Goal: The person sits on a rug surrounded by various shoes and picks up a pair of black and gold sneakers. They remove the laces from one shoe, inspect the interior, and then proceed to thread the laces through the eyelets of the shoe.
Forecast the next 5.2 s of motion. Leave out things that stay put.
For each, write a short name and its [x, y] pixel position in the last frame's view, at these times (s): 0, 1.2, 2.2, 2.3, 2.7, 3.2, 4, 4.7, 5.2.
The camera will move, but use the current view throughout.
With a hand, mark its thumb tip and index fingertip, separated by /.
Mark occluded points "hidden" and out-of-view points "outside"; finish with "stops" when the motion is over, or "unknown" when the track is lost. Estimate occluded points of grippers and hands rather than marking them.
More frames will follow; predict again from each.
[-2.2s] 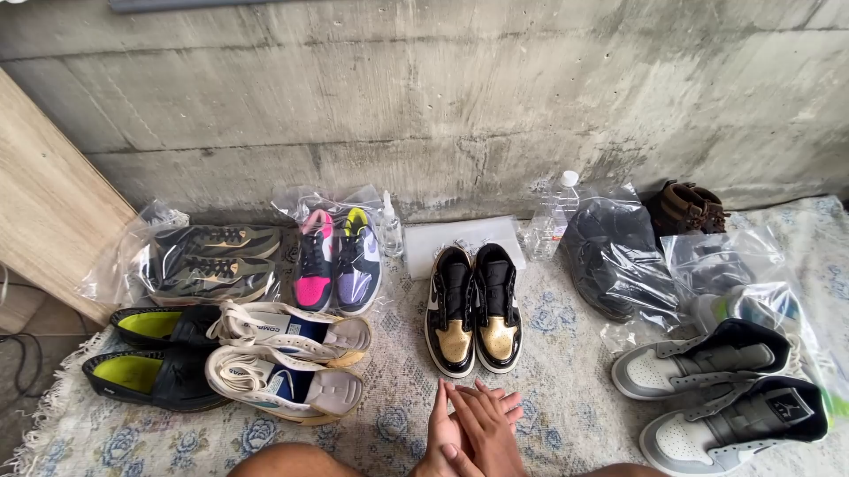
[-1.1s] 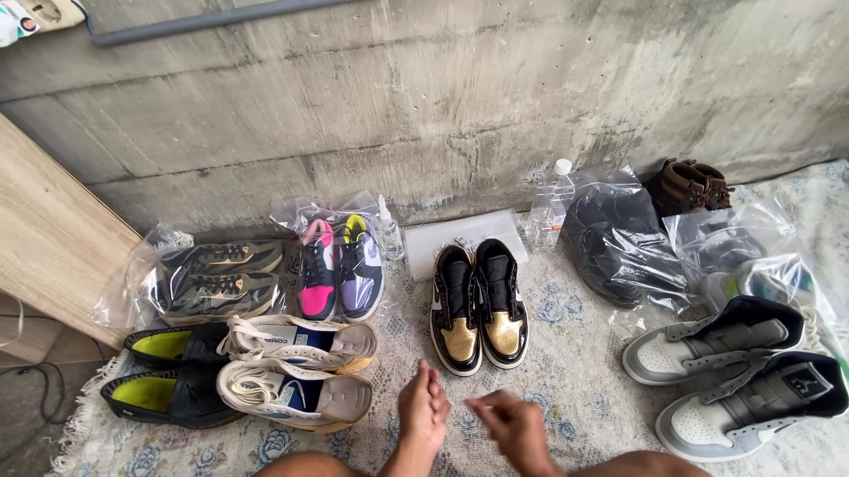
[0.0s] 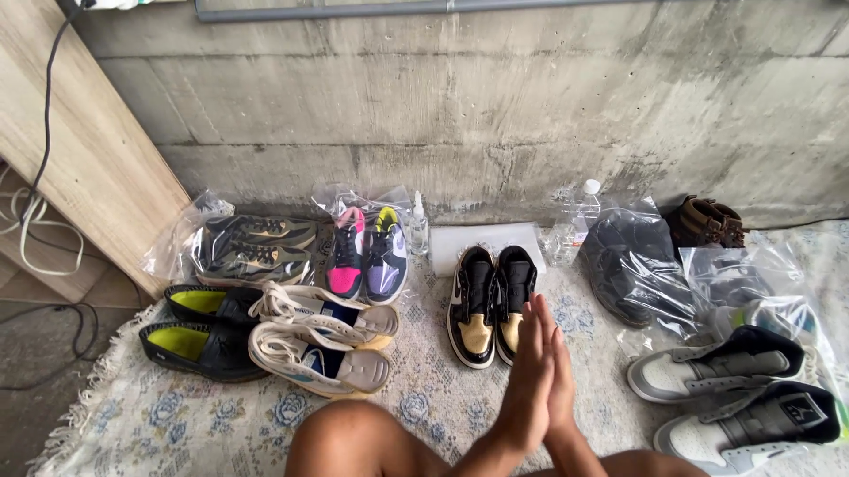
black and gold sneaker: [472, 306] [472, 306] [485, 292] [486, 291] [490, 306] [469, 330] [460, 353] [484, 361] [449, 338]
black and gold sneaker: [513, 298] [513, 298] [541, 291] [546, 288] [558, 304] [531, 324] [538, 354] [539, 360] [549, 350]
left hand: [545, 342]/[539, 301] [478, 321]/[456, 322] [486, 335]/[472, 300] [484, 341]/[472, 296] [480, 368]/[479, 312] [463, 345]/[467, 313] [429, 330]/[467, 328] [495, 353]/[489, 337] [451, 321]/[463, 324]
right hand: [545, 345]/[539, 321] [517, 339]/[559, 328] [536, 343]/[549, 320] [538, 347]/[549, 316] [542, 369]/[553, 323] [540, 367]/[536, 337] [557, 380]/[539, 363] [533, 374]/[519, 374] [548, 361]/[526, 351]

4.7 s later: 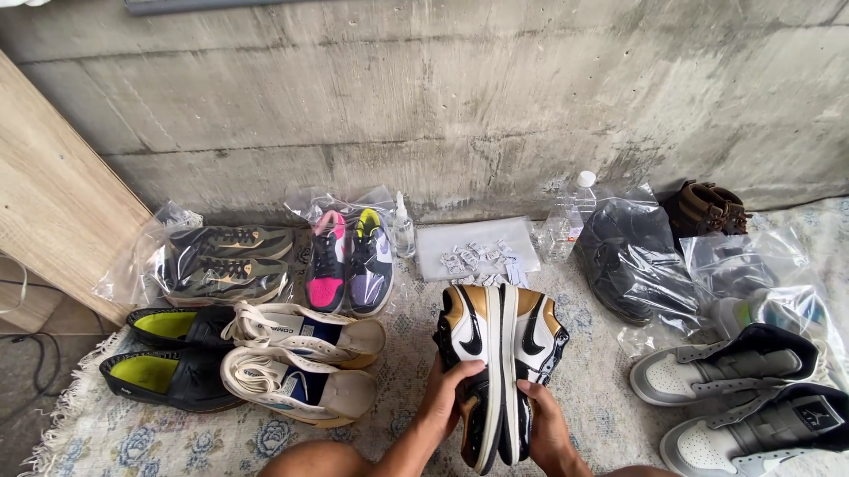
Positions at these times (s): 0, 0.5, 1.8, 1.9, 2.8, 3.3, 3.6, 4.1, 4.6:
black and gold sneaker: [471, 371] [433, 347] [433, 349] [435, 349] [465, 374] [467, 378] [464, 379] [474, 359] [476, 360]
black and gold sneaker: [531, 367] [540, 357] [552, 371] [550, 371] [517, 369] [519, 376] [517, 376] [527, 382] [527, 382]
left hand: [481, 368]/[475, 346] [431, 333]/[447, 332] [400, 337]/[434, 324] [401, 337]/[436, 322] [481, 389]/[440, 331] [489, 376]/[443, 342] [472, 360]/[428, 346] [479, 364]/[439, 328] [480, 365]/[440, 329]
right hand: [524, 384]/[510, 382] [540, 371]/[516, 357] [591, 384]/[537, 338] [587, 386]/[535, 337] [491, 402]/[546, 355] [494, 404]/[548, 363] [493, 395]/[548, 362] [498, 381]/[507, 346] [511, 373]/[538, 331]

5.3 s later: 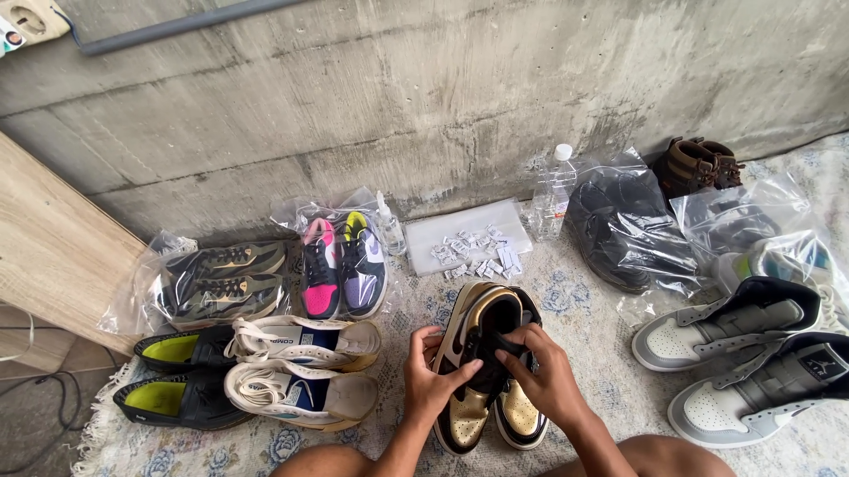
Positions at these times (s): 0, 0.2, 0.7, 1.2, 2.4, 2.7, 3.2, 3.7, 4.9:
black and gold sneaker: [474, 363] [474, 363] [464, 357] [427, 334] [487, 317] [475, 318] [447, 312] [429, 292] [439, 373]
left hand: [478, 366]/[443, 330] [465, 361]/[439, 327] [447, 355]/[419, 316] [413, 345]/[385, 306] [407, 323]/[413, 325] [401, 319]/[418, 320] [388, 329]/[425, 331] [358, 321]/[387, 317] [379, 315]/[397, 320]
right hand: [499, 358]/[499, 349] [495, 373]/[496, 367] [465, 399]/[460, 388] [460, 412]/[459, 405] [507, 308]/[542, 297] [520, 291]/[541, 279] [453, 279]/[459, 250] [431, 271]/[447, 243] [437, 463]/[465, 400]

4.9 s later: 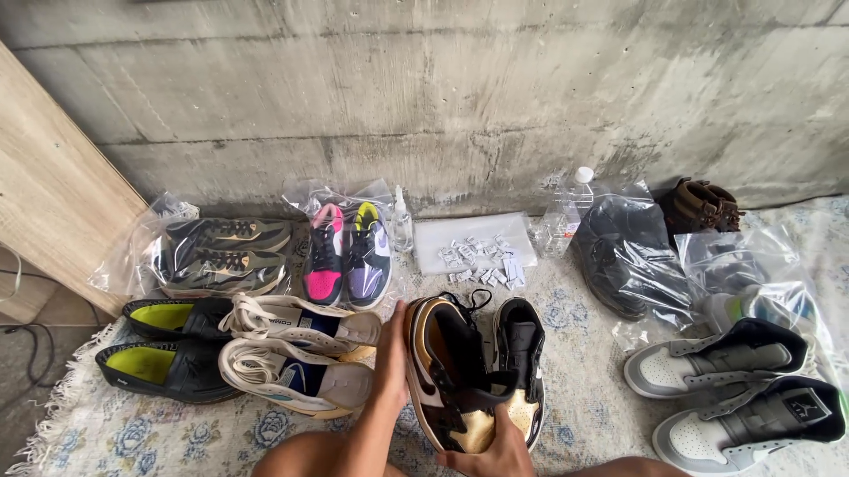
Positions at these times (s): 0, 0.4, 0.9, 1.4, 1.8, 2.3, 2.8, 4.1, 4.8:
black and gold sneaker: [451, 372] [470, 372] [448, 382] [440, 391] [440, 394] [444, 392] [447, 402] stops
black and gold sneaker: [519, 370] [519, 370] [519, 370] [519, 370] [519, 373] [527, 366] [538, 337] [537, 343] [513, 371]
left hand: [400, 307]/[411, 314] [460, 354]/[450, 304] [421, 328]/[428, 332] [424, 343]/[430, 353] [439, 328]/[429, 326] [480, 356]/[459, 320] [524, 378]/[519, 371] [541, 361]/[543, 341] [495, 343]/[477, 321]
right hand: [440, 461]/[469, 402] [438, 438]/[480, 385] [456, 415]/[470, 408] [498, 390]/[535, 375] [486, 401]/[548, 371] [507, 394]/[569, 360] [491, 394]/[562, 349] [499, 391]/[547, 348] [524, 408]/[486, 380]

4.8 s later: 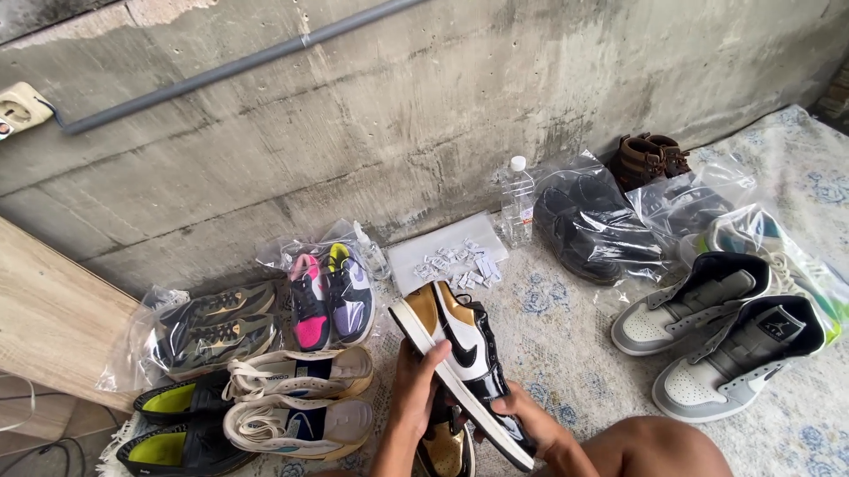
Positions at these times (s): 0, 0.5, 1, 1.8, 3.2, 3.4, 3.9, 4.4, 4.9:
black and gold sneaker: [446, 441] [446, 441] [446, 441] [446, 441] [446, 441] [446, 441] [446, 441] [446, 441] [449, 411]
black and gold sneaker: [464, 371] [469, 331] [481, 311] [472, 297] [528, 271] [539, 282] [516, 281] [502, 278] [508, 282]
left hand: [447, 349]/[437, 332] [424, 332]/[419, 327] [424, 301]/[439, 318] [407, 303]/[422, 293] [445, 333]/[425, 331] [445, 332]/[425, 330] [441, 330]/[425, 329] [440, 330]/[426, 330] [426, 369]/[417, 378]
right hand: [498, 404]/[466, 386] [559, 342]/[534, 331] [571, 319]/[551, 323] [549, 311]/[554, 289] [542, 307]/[558, 275] [555, 317]/[575, 285] [547, 315]/[549, 272] [538, 313]/[547, 262] [501, 364]/[502, 355]

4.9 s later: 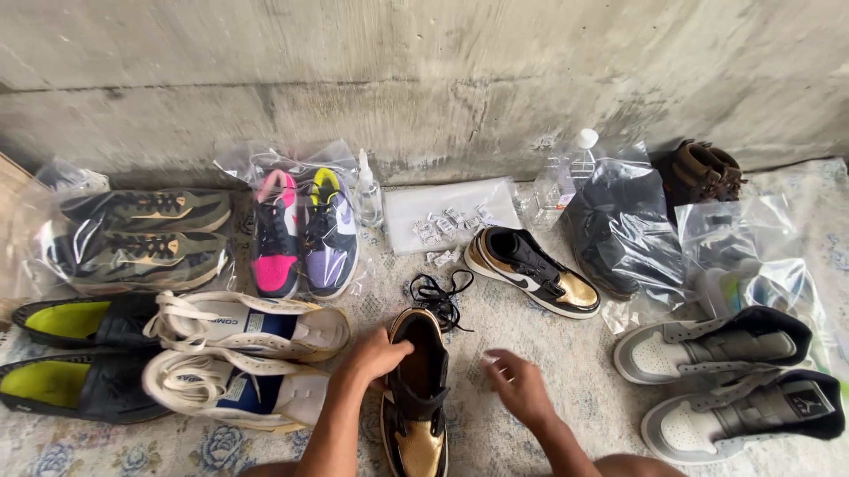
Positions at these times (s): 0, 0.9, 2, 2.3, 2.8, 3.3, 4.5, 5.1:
black and gold sneaker: [415, 394] [407, 398] [433, 372] [435, 369] [435, 368] [437, 365] [464, 347] [455, 378]
black shoelaces: [439, 294] [431, 292] [541, 397] [555, 396] stops
left hand: [405, 349]/[389, 354] [387, 358]/[378, 357] [418, 341]/[396, 325] [424, 335]/[388, 317] [414, 342]/[405, 319] [411, 368]/[410, 349] [474, 369]/[450, 302] [449, 324]/[425, 305]
right hand: [488, 362]/[487, 349] [443, 332]/[413, 300] [531, 412]/[545, 394] [470, 384]/[483, 352] [453, 370]/[447, 333] [450, 375]/[467, 330] [465, 387]/[469, 336] [470, 362]/[465, 359]

